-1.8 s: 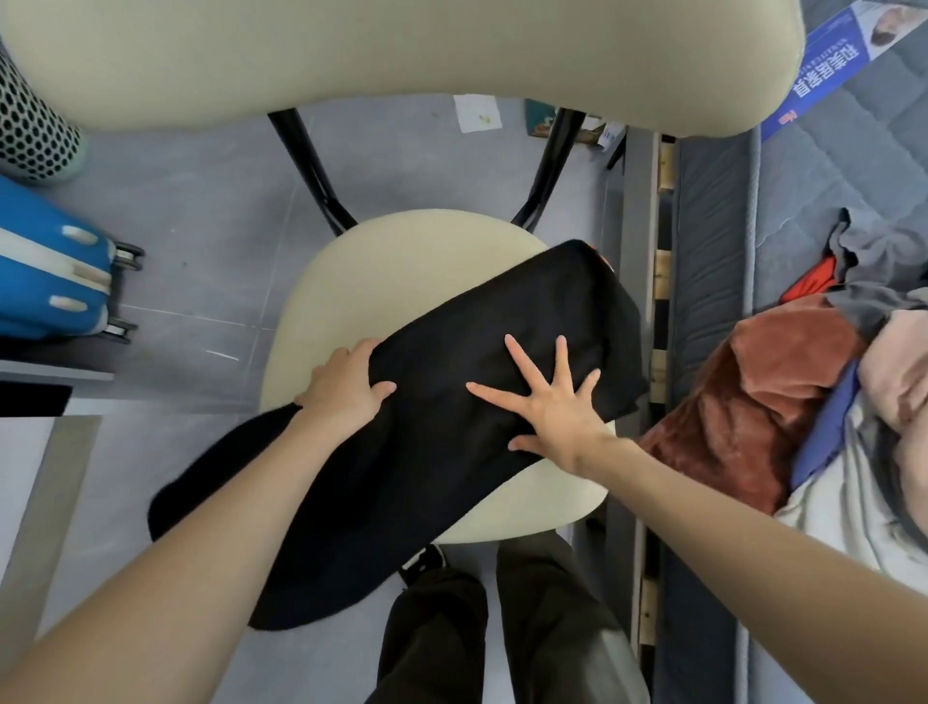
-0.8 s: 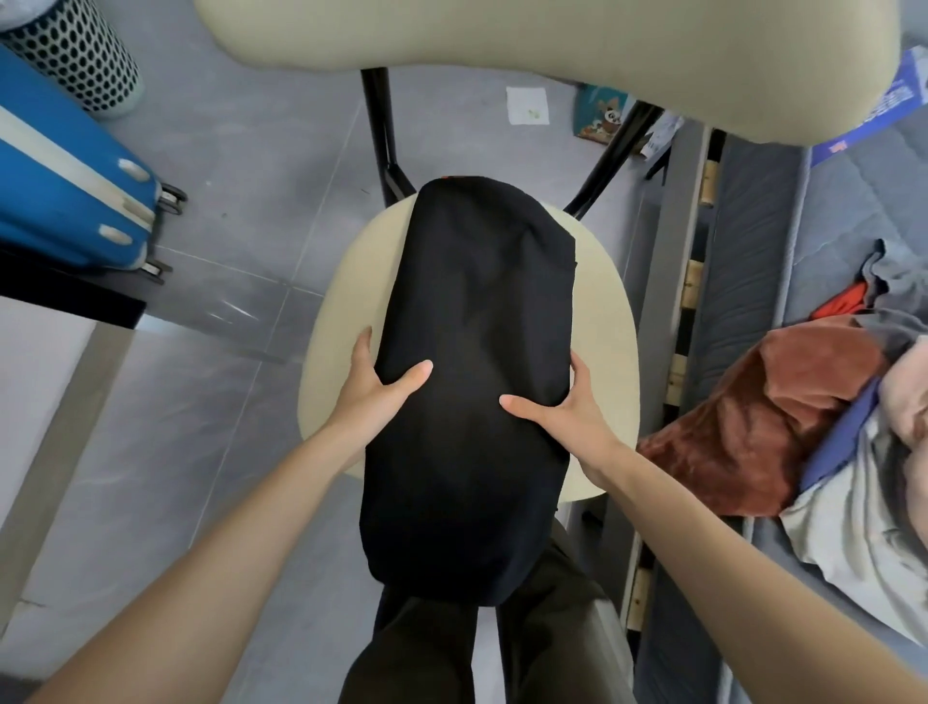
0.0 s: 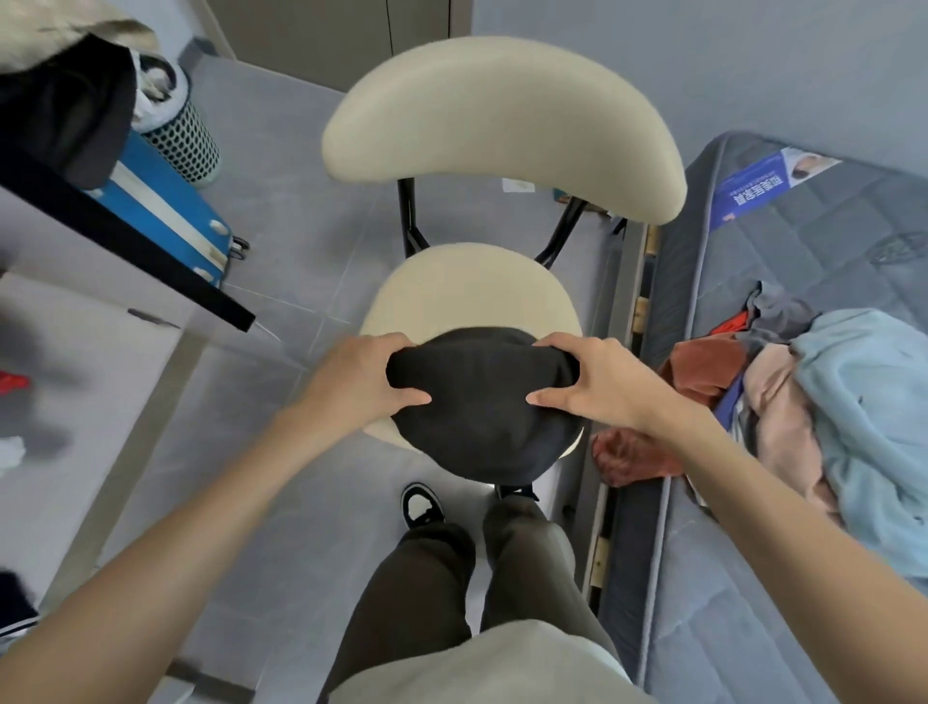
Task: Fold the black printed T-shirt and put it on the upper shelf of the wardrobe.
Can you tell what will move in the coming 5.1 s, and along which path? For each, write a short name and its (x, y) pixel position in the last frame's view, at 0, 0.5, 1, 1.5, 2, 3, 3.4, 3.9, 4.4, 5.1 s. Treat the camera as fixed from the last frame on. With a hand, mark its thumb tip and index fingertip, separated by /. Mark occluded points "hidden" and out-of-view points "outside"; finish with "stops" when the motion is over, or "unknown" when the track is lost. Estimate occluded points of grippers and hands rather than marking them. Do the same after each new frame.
black T-shirt: (483, 399) (505, 439) (495, 347) (492, 341) (493, 342) (433, 423) (199, 640) hidden hidden hidden
left hand: (431, 394)/(416, 350) (460, 374)/(443, 362) (468, 293)/(435, 267) (473, 354)/(452, 324) (463, 319)/(436, 294) (379, 424)/(318, 419) outside unknown
right hand: (526, 396)/(523, 350) (540, 384)/(538, 377) (530, 296)/(543, 271) (503, 347)/(520, 315) (513, 328)/(554, 302) (442, 383)/(459, 313) (251, 557)/(205, 441) unknown

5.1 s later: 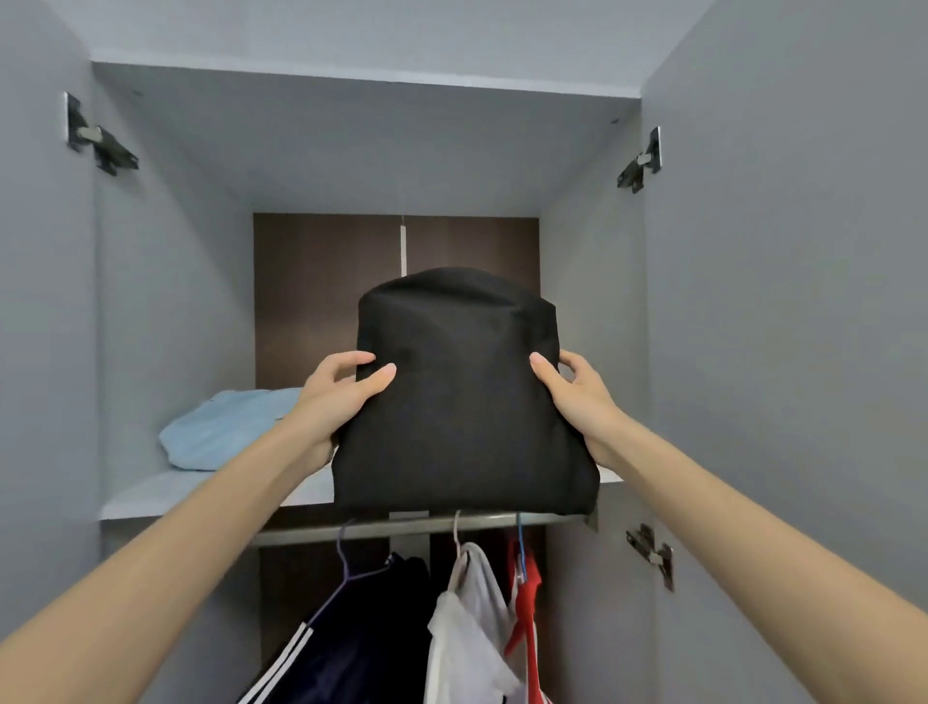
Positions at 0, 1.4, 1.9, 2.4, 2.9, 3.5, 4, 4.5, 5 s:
black T-shirt: (461, 395) (530, 421) (530, 413) (524, 402) (502, 377) (499, 403) (516, 402) (518, 416) (514, 404)
left hand: (393, 360)/(375, 348) (506, 381)/(505, 385) (513, 377)/(513, 373) (484, 426)/(517, 380) (434, 373)/(466, 340) (484, 382)/(475, 375) (488, 371)/(486, 375) (498, 386)/(499, 379) (492, 371)/(487, 352)
right hand: (533, 352)/(543, 351) (525, 376)/(523, 381) (545, 375)/(554, 373) (541, 384)/(560, 400) (506, 380)/(535, 374) (533, 410)/(513, 373) (516, 371)/(526, 384) (524, 380)/(522, 379) (529, 359)/(525, 350)

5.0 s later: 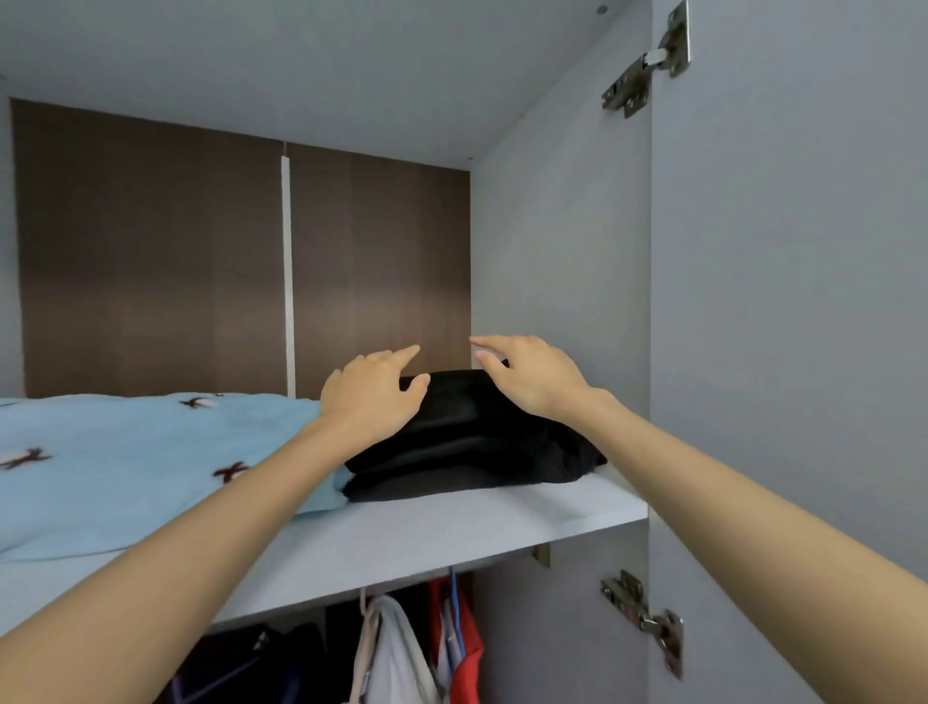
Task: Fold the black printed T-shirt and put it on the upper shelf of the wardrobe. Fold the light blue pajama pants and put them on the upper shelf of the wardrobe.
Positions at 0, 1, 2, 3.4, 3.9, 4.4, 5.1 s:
left hand: (425, 368)/(415, 338) outside unknown
right hand: (481, 349)/(470, 337) outside unknown

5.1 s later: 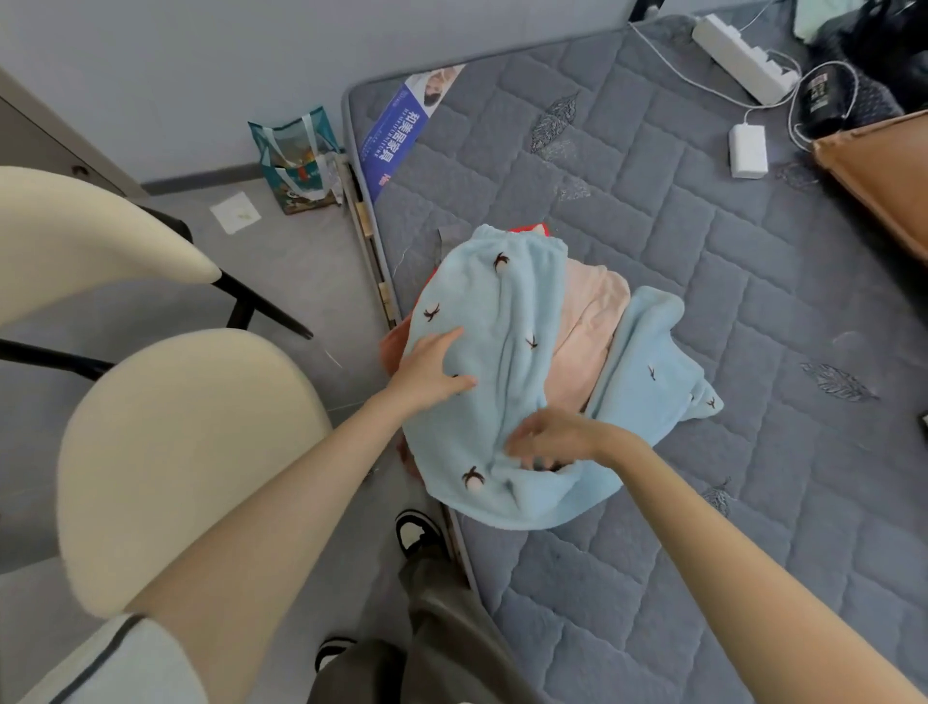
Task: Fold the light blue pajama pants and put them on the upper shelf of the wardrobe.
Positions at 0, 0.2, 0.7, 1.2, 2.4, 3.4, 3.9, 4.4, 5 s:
light blue pajama pants: (508, 385) (507, 389) (489, 393) (486, 412) (500, 459) hidden hidden hidden hidden
left hand: (475, 378)/(455, 327) (477, 382)/(468, 334) (388, 341)/(380, 279) (432, 383)/(475, 365) (437, 348)/(490, 333) unknown
right hand: (505, 450)/(516, 459) (535, 357)/(555, 337) (472, 367)/(454, 337) (490, 459)/(476, 440) (533, 399)/(529, 387) unknown

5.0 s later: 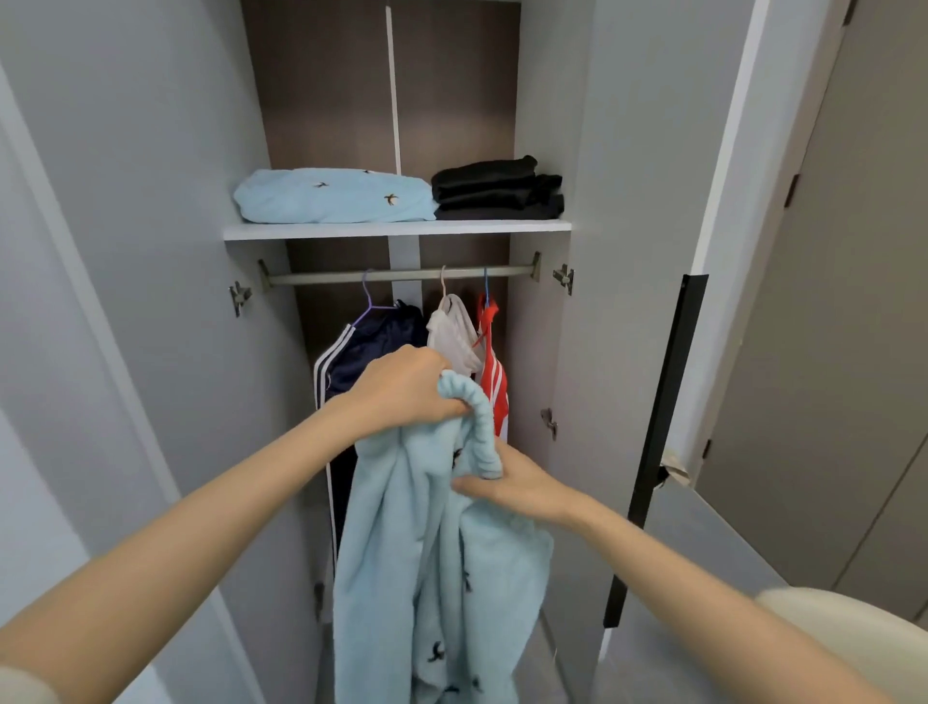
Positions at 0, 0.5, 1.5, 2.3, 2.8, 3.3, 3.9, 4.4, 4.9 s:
light blue pajama pants: (428, 559) (452, 594) (453, 593) (488, 600) (461, 583) (461, 573) (491, 602) (512, 565) (693, 569)
left hand: (469, 399)/(431, 395) (419, 492)/(386, 467) (389, 501)/(403, 481) (465, 505)/(457, 480) (445, 493)/(422, 464) (448, 475)/(456, 462) (467, 468)/(471, 457) (518, 463)/(507, 443) (713, 504)/(708, 474)
right hand: (454, 489)/(453, 451) (513, 509)/(525, 486) (580, 465)/(558, 470) (531, 459)/(498, 470) (529, 490)/(547, 485) (560, 468)/(544, 455) (588, 463)/(561, 441) (634, 460)/(614, 449) (832, 481)/(813, 473)

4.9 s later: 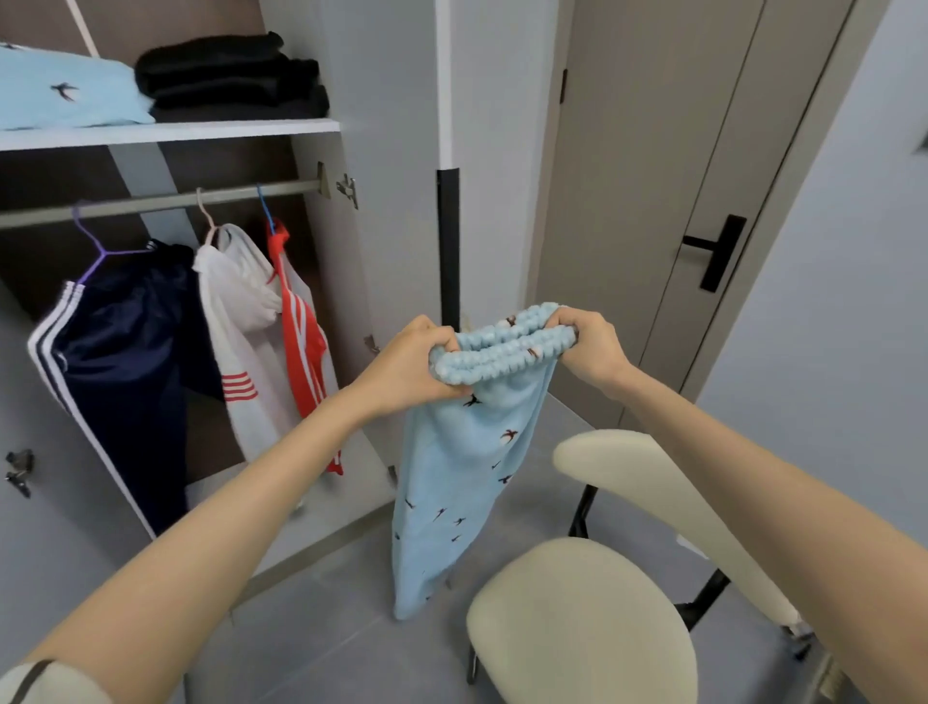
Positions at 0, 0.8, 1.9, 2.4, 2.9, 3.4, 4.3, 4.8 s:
light blue pajama pants: (461, 457) (749, 607) (710, 669) (628, 639) (607, 638) (602, 646) (631, 645) (585, 596)
left hand: (469, 396)/(458, 370) outside/(908, 575) outside outside outside/(645, 697) outside/(679, 697) (649, 675)/(659, 669) (553, 574)/(559, 585)
right hand: (565, 349)/(548, 346) outside outside outside/(758, 697) outside outside (726, 693)/outside (610, 588)/(610, 574)

